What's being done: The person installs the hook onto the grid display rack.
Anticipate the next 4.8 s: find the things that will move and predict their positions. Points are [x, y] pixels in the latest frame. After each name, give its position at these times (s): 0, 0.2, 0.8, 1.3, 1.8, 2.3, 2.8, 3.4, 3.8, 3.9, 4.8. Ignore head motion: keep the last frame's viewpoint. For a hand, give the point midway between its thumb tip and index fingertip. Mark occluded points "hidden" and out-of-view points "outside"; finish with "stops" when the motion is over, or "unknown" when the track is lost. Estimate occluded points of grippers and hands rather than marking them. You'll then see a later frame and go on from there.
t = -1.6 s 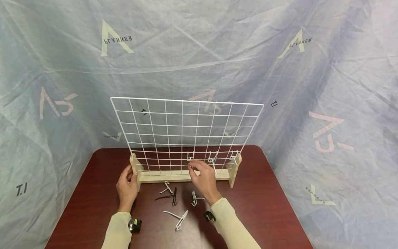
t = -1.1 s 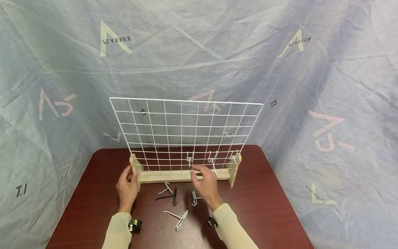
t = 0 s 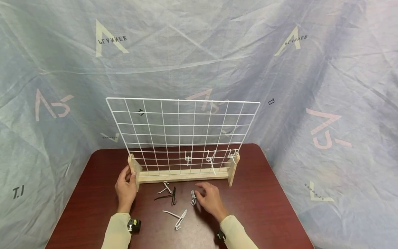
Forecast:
short white wire hook: [193, 198] [193, 198] [194, 198] [194, 198] [194, 199] [194, 199] [195, 200] [194, 197] [189, 192] [188, 192] [179, 184]
right hand: [196, 189] [196, 192] [197, 200] [199, 200] [199, 200] [198, 197] [197, 196] [194, 195] [191, 193] [191, 193] [180, 186]

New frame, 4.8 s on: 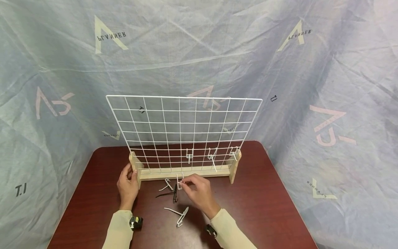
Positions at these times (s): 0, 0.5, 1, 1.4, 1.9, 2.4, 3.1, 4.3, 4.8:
short white wire hook: [180, 183] [174, 176] [167, 169] [166, 163] [164, 157] stops
right hand: [181, 184] [174, 179] [167, 171] [164, 165] [162, 158] [161, 156] [160, 159] [160, 165] [162, 166]

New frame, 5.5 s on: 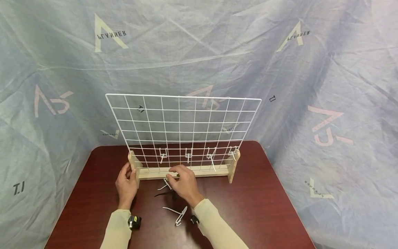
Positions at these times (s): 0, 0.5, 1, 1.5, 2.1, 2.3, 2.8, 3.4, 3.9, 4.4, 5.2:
long white wire hook: [180, 214] [180, 214] [180, 214] [180, 214] [181, 215] [182, 215] [184, 215] [189, 208] stops
right hand: [168, 173] [174, 184] [178, 201] [182, 211] [187, 216] [188, 217] [190, 218] [191, 215] [193, 205] stops

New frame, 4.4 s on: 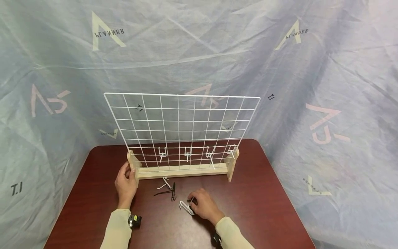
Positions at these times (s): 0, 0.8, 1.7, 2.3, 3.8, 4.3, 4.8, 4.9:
long white wire hook: [187, 207] [187, 205] [187, 204] [188, 201] [177, 190] [169, 181] [162, 174] [161, 173]
right hand: [190, 202] [191, 203] [191, 205] [192, 198] [179, 188] [172, 179] [164, 173] [163, 173]

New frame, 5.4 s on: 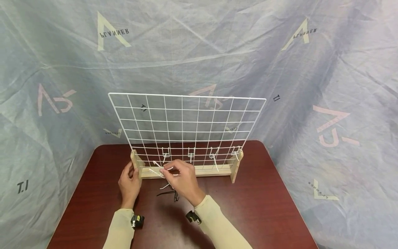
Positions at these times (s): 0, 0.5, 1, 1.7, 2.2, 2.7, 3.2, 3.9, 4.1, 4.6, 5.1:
long white wire hook: [160, 170] [154, 164] [151, 157] [141, 154] [140, 152] [138, 150] [141, 148] [136, 149] [136, 150] [136, 155] [136, 156]
right hand: [163, 170] [158, 164] [151, 158] [140, 156] [138, 153] [135, 154] [140, 155] [134, 155] [134, 154] [131, 156] [132, 158]

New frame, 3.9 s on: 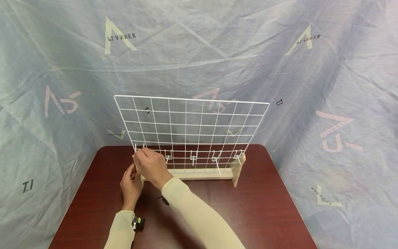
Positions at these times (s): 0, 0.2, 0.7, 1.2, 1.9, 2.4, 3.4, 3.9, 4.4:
long white wire hook: [139, 150] [139, 151] [139, 156] [139, 157] stops
black wire hook: [160, 198] [160, 198] [160, 198] [160, 198] [160, 198] [160, 198] [160, 198] [160, 198] [172, 196]
right hand: [137, 157] [137, 156] [134, 157] [135, 159] [136, 165] [138, 171] [167, 187] [172, 188] [175, 190]

